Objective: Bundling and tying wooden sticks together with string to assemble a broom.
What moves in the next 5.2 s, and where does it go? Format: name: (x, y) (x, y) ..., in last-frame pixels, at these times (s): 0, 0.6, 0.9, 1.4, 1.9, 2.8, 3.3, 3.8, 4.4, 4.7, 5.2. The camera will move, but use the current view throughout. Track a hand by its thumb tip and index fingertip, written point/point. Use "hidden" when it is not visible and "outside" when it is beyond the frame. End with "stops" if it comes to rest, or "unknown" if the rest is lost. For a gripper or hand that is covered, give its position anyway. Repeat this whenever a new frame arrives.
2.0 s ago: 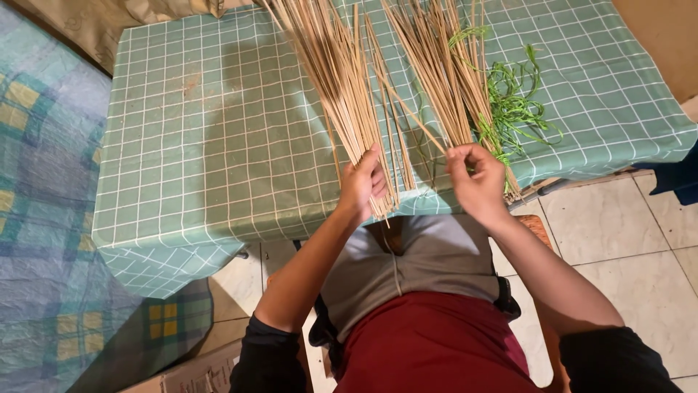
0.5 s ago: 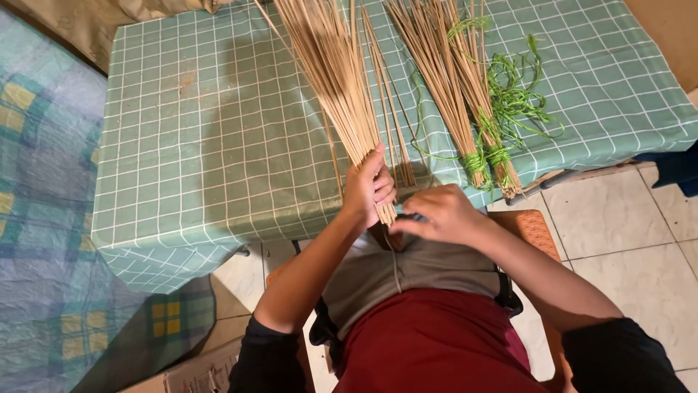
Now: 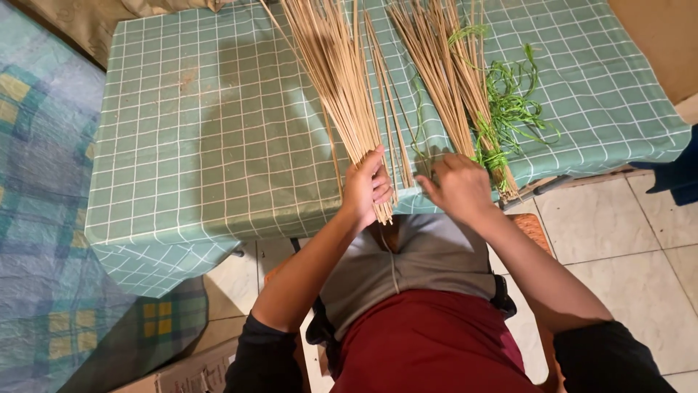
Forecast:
thin wooden stick: hidden hidden (384, 100) (384, 100) (399, 100) hidden hidden hidden hidden hidden hidden
thin wooden stick: hidden hidden hidden hidden hidden (389, 124) (389, 124) (387, 121) (410, 93) (364, 122) hidden
left hand: (380, 146)/(372, 173) (378, 143)/(387, 157) (369, 139)/(377, 157) (383, 147)/(378, 175) (378, 145)/(371, 172) (392, 152)/(377, 153) (376, 143)/(374, 168) (376, 145)/(372, 168) (374, 141)/(376, 163) (372, 142)/(382, 160) (381, 142)/(375, 169)
right hand: (422, 178)/(437, 177) (412, 191)/(415, 197) (384, 229)/(389, 216) (401, 190)/(418, 173) (434, 166)/(438, 167) (389, 224)/(393, 226) (381, 230)/(388, 218) (414, 181)/(422, 179) (453, 153)/(450, 158) (396, 208)/(397, 207) (384, 227)/(387, 221)

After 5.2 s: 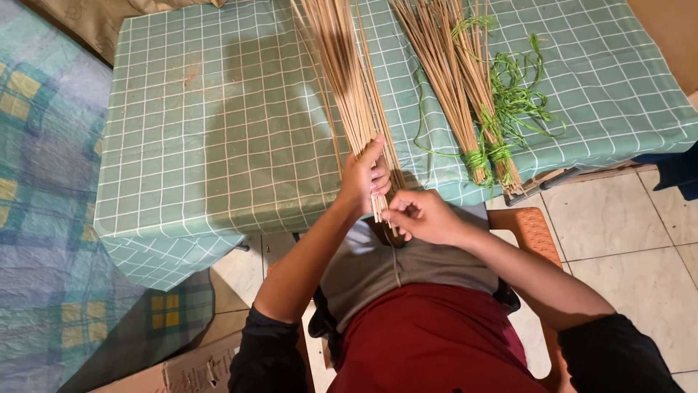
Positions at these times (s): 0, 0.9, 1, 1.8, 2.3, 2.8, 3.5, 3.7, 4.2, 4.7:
bundle of wooden sticks: (347, 85) (334, 85) (335, 85) (329, 86) (333, 91) (334, 90) (309, 91) (308, 89) (337, 95) (303, 96)
left hand: (381, 135)/(375, 162) (376, 135)/(369, 167) (375, 135)/(369, 166) (369, 134)/(381, 145) (376, 132)/(373, 158) (367, 128)/(369, 157) (352, 125)/(360, 151) (349, 126)/(356, 151) (379, 137)/(369, 167) (369, 133)/(370, 169)
right hand: (385, 221)/(388, 215) (392, 211)/(401, 185) (394, 216)/(396, 185) (398, 211)/(395, 212) (395, 212)/(390, 191) (411, 190)/(402, 185) (389, 219)/(375, 218) (383, 235)/(368, 220) (387, 216)/(389, 199) (390, 222)/(392, 187)

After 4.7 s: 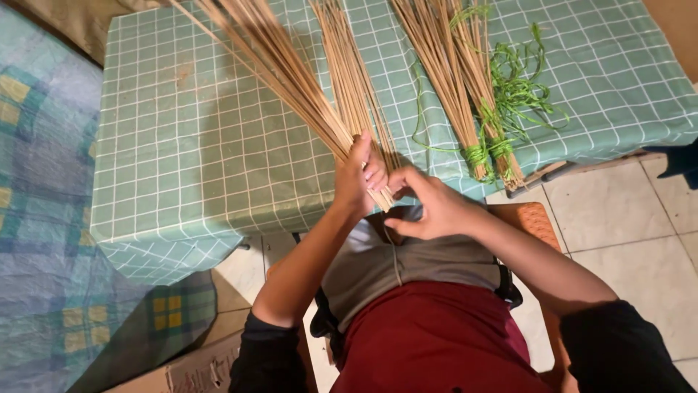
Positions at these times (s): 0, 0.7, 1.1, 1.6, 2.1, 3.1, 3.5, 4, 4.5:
bundle of wooden sticks: (297, 93) (250, 156) (244, 160) (249, 153) (264, 168) (239, 158) (241, 157) (236, 158) (298, 163)
green string: (419, 114) (419, 114) (419, 114) (423, 121) (434, 173) (402, 132) (413, 157) (501, 133) (434, 135)
left hand: (366, 130)/(367, 167) (417, 173)/(419, 168) (379, 148)/(387, 150) (378, 148)/(388, 152) (416, 180)/(422, 184) (354, 144)/(363, 145) (374, 157)/(382, 159) (368, 150)/(379, 152) (402, 163)/(416, 165)
right hand: (389, 220)/(390, 185) (426, 186)/(426, 177) (433, 170)/(432, 147) (450, 154)/(446, 151) (445, 177)/(436, 181) (585, 108)/(594, 83) (443, 154)/(427, 154) (539, 96)/(534, 91) (428, 168)/(432, 155)

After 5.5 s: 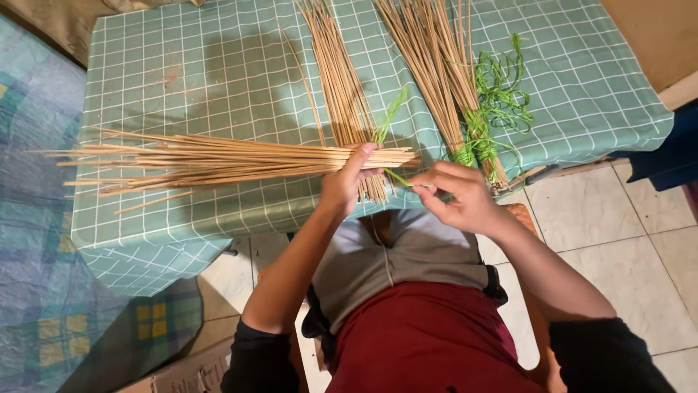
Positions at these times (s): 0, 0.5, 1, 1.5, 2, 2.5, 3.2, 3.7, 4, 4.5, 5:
bundle of wooden sticks: (242, 162) (252, 182) (189, 251) (241, 217) (201, 242) (212, 244) (247, 206) (257, 211) (253, 215) (247, 204) (217, 228)
green string: (387, 153) (415, 183) (380, 189) (399, 215) (386, 200) (373, 194) (390, 215) (383, 207) (376, 209) (411, 241) (387, 217)
left hand: (368, 149)/(372, 146) (389, 195)/(395, 191) (366, 195)/(367, 185) (375, 218)/(382, 208) (378, 201)/(380, 191) (351, 204)/(356, 194) (369, 204)/(374, 198) (357, 196)/(364, 191) (347, 193)/(354, 188) (394, 232)/(397, 225) (370, 208)/(374, 199)
right hand: (416, 188)/(409, 185) (409, 201)/(414, 205) (407, 231)/(400, 227) (403, 226)/(395, 224) (424, 229)/(415, 224) (395, 244)/(379, 239) (411, 224)/(394, 213) (399, 229)/(396, 216) (377, 266)/(372, 255) (422, 214)/(423, 217) (407, 263)/(399, 256)

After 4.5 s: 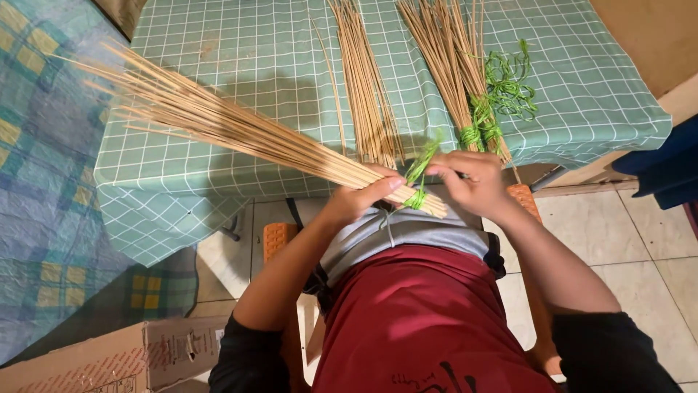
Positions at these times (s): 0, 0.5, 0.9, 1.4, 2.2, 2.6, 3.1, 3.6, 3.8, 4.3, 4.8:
bundle of wooden sticks: (267, 139) (236, 159) (226, 164) (221, 161) (263, 127) (245, 143) (241, 151) (234, 148) (240, 153) (197, 165) (173, 182)
green string: (416, 194) (395, 166) (413, 182) (393, 159) (408, 210) (395, 173) (390, 170) (392, 173) (398, 175) (364, 146) (319, 120)
left hand: (400, 181)/(403, 178) (379, 160)/(383, 156) (399, 185)/(403, 177) (378, 158)/(380, 149) (394, 201)/(401, 194) (381, 166)/(384, 161) (373, 156)/(374, 152) (387, 166)/(386, 149) (389, 164)/(387, 150) (357, 143)/(353, 133) (314, 122)/(308, 117)
right hand: (428, 170)/(428, 174) (411, 204)/(403, 198) (435, 167)/(438, 162) (409, 205)/(399, 202) (433, 169)/(428, 176) (418, 166)/(419, 170) (402, 189)/(400, 188) (402, 175)/(401, 176) (405, 170)/(402, 165) (364, 140)/(374, 128) (329, 129)/(329, 113)

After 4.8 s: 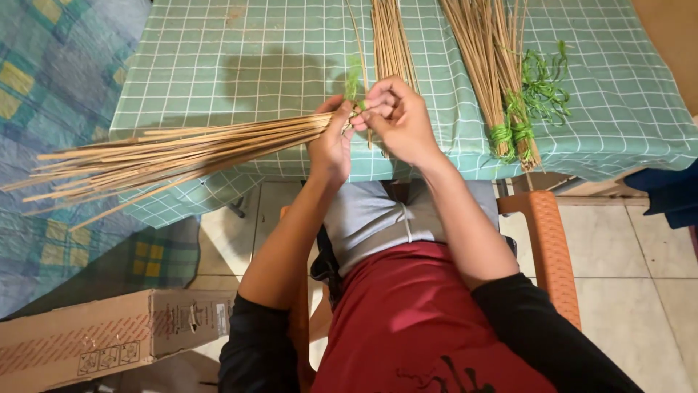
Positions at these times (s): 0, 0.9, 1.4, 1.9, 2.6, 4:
bundle of wooden sticks: (196, 153) (191, 177) (188, 169) (194, 164) (200, 135) (294, 65)
green string: (353, 104) (370, 111) (367, 118) (372, 129) (371, 132) (398, 149)
left hand: (347, 106)/(340, 99) (362, 118)/(362, 106) (357, 112)/(366, 111) (364, 114)/(370, 114) (368, 117)/(367, 123) (392, 140)/(389, 128)
right hand: (365, 114)/(368, 98) (375, 116)/(381, 94) (373, 122)/(368, 116) (375, 119)/(373, 117) (381, 124)/(380, 128) (393, 161)/(378, 118)

